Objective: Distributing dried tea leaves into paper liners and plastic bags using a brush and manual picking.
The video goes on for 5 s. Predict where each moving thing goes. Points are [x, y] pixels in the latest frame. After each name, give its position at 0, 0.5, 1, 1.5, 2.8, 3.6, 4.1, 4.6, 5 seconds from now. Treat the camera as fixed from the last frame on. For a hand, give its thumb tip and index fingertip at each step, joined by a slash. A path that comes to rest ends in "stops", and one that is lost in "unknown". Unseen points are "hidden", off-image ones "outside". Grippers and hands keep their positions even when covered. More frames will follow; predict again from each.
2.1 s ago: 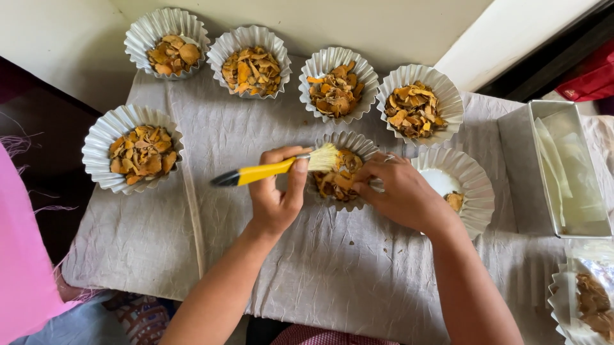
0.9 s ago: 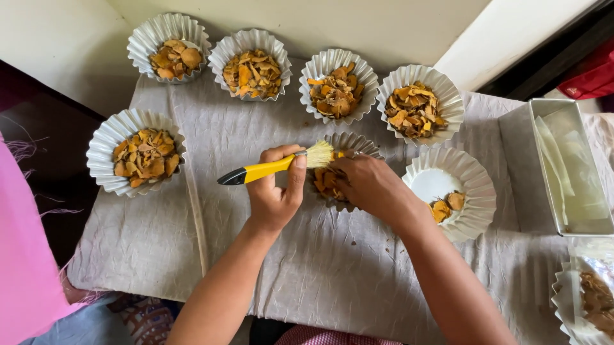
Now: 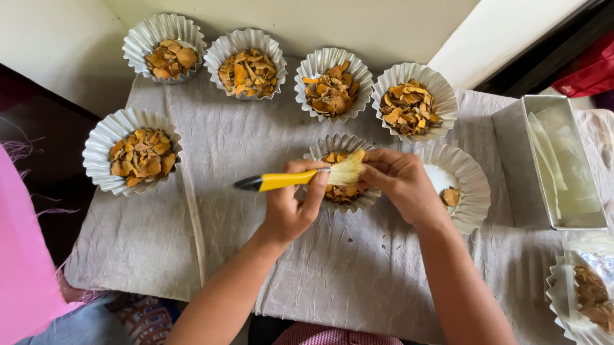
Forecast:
yellow-handled paintbrush: [296, 178] [286, 169] [270, 167] [274, 168] [274, 168] [273, 177] [273, 175] [271, 175] [275, 188]
dried orange slice: [359, 157] [450, 173] hidden hidden hidden hidden hidden hidden hidden
left hand: [324, 175]/[322, 166] [311, 168]/[309, 155] [298, 160]/[293, 146] [303, 163]/[298, 150] [303, 161]/[294, 146] [302, 168]/[298, 155] [302, 166]/[293, 152] [301, 164]/[295, 152] [312, 181]/[311, 168]
right hand: [358, 170]/[355, 161] [451, 184]/[454, 169] [367, 179]/[364, 167] [334, 180]/[336, 170] [323, 192]/[319, 182] [414, 182]/[421, 178] [382, 186]/[380, 178] [367, 186]/[360, 182] [357, 188]/[361, 180]

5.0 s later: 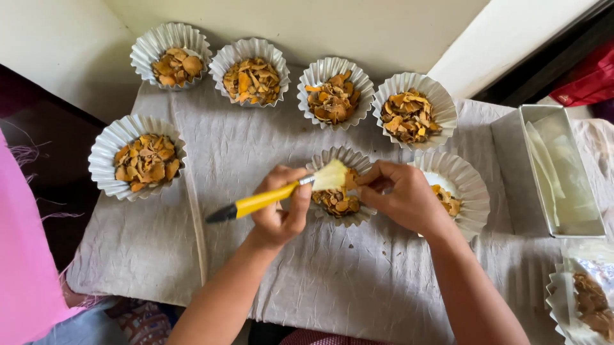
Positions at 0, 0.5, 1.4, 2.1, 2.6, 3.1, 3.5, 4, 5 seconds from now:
yellow-handled paintbrush: [277, 195] [286, 190] [296, 178] [309, 209] [294, 188] [287, 183] [290, 187] [296, 200] [297, 177]
dried orange slice: [352, 178] [415, 182] hidden hidden hidden hidden hidden hidden hidden
left hand: [313, 187]/[312, 175] [311, 185]/[307, 168] [321, 175]/[316, 163] [341, 201]/[339, 189] [320, 185]/[315, 167] [316, 177]/[309, 162] [322, 182]/[316, 168] [325, 188]/[322, 175] [325, 174]/[321, 163]
right hand: [357, 195]/[361, 187] [421, 200]/[421, 195] [357, 209]/[359, 208] [372, 187]/[368, 177] [450, 205]/[446, 192] [346, 186]/[342, 179] [356, 192]/[353, 184] [370, 187]/[366, 182] [379, 216]/[374, 208]

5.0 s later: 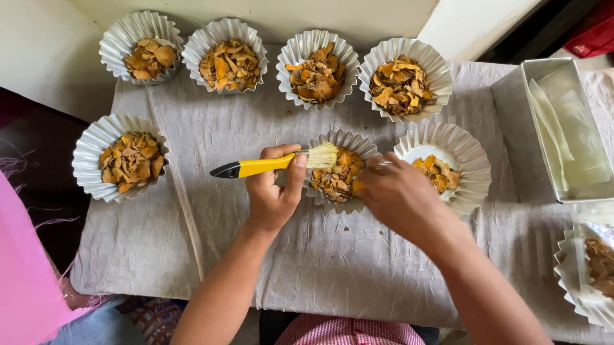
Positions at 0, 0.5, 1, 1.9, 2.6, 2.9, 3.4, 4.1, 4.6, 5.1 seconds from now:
yellow-handled paintbrush: [274, 164] [278, 163] [287, 178] [273, 171] [285, 175] [282, 174] [270, 168] [277, 170] [268, 166] [271, 166]
dried orange slice: hidden hidden hidden hidden [358, 167] [420, 166] hidden hidden hidden hidden
left hand: [303, 159]/[298, 147] [306, 159]/[301, 147] [315, 173]/[313, 159] [302, 165]/[295, 150] [314, 170]/[312, 158] [309, 170]/[305, 156] [298, 162]/[291, 147] [306, 165]/[303, 155] [296, 159]/[290, 146] [298, 160]/[292, 147]
right hand: [369, 196]/[364, 188] [359, 181]/[361, 182] [362, 166]/[360, 167] [341, 180]/[348, 167] [362, 170]/[362, 153] [424, 180]/[421, 165] [332, 176]/[340, 165] [379, 172]/[379, 171] [362, 186]/[358, 166] [342, 182]/[344, 176]

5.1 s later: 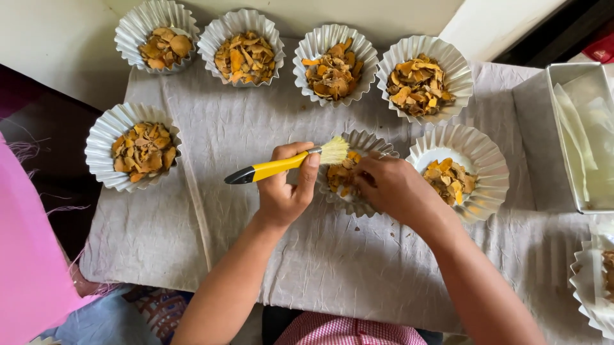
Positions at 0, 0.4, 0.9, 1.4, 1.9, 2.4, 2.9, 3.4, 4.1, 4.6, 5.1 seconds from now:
left hand: [315, 158]/[309, 145] [325, 166]/[324, 154] [317, 161]/[314, 148] [317, 161]/[312, 147] [326, 171]/[326, 158] [313, 163]/[312, 151] [313, 159]/[309, 143] [314, 164]/[313, 149] [324, 172]/[321, 158] [320, 162]/[317, 148] [318, 158]/[313, 145]
right hand: [356, 183]/[358, 176] [382, 174]/[377, 166] [413, 190]/[410, 167] [360, 185]/[357, 181] [368, 176]/[364, 167] [456, 195]/[450, 184] [346, 177]/[350, 166] [365, 168]/[368, 155] [409, 181]/[410, 163] [387, 192]/[388, 169] [359, 174]/[356, 168]

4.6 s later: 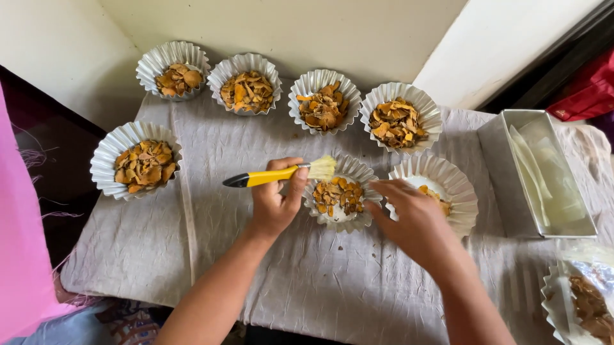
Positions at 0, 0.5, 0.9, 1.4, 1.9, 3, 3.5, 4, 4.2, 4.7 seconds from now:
yellow-handled paintbrush: [279, 174] [280, 172] [287, 161] [312, 184] [300, 172] [294, 174] [302, 173] [292, 166] [294, 166] [301, 167]
left hand: [306, 172]/[304, 162] [304, 170]/[301, 160] [318, 160]/[319, 151] [338, 180]/[336, 172] [323, 170]/[321, 163] [323, 172]/[323, 167] [326, 172]/[324, 166] [320, 164]/[317, 158] [321, 163]/[318, 158] [322, 167]/[323, 165]
right hand: [365, 204]/[367, 185] [343, 192]/[340, 187] [368, 180]/[369, 168] [368, 178]/[372, 168] [420, 185]/[422, 177] [362, 180]/[362, 169] [414, 200]/[423, 182] [347, 211]/[346, 202] [345, 196]/[346, 194] [372, 177]/[367, 168]

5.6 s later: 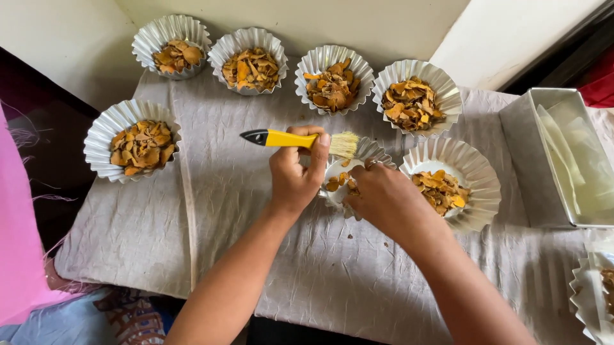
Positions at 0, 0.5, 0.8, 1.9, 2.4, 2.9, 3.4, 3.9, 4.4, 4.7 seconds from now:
yellow-handled paintbrush: [298, 141] [286, 134] [284, 134] [297, 145] [302, 138] [347, 164] [306, 146] [293, 139] [290, 138] [288, 139]
pinch of dried orange slices: hidden hidden hidden [379, 155] [431, 178] hidden hidden hidden hidden hidden
left hand: [328, 141]/[325, 137] [311, 130]/[312, 129] [307, 128]/[310, 128] [323, 146]/[325, 144] [330, 145]/[332, 145] [368, 176]/[360, 176] [334, 145]/[333, 135] [315, 136]/[314, 125] stops
right hand: [350, 202]/[357, 186] [336, 188]/[346, 167] [340, 186]/[341, 176] [385, 158]/[383, 151] [441, 187]/[436, 174] [449, 182]/[445, 168] [400, 184]/[395, 170] [334, 184]/[345, 163] [341, 176]/[342, 174] [366, 160]/[363, 152]

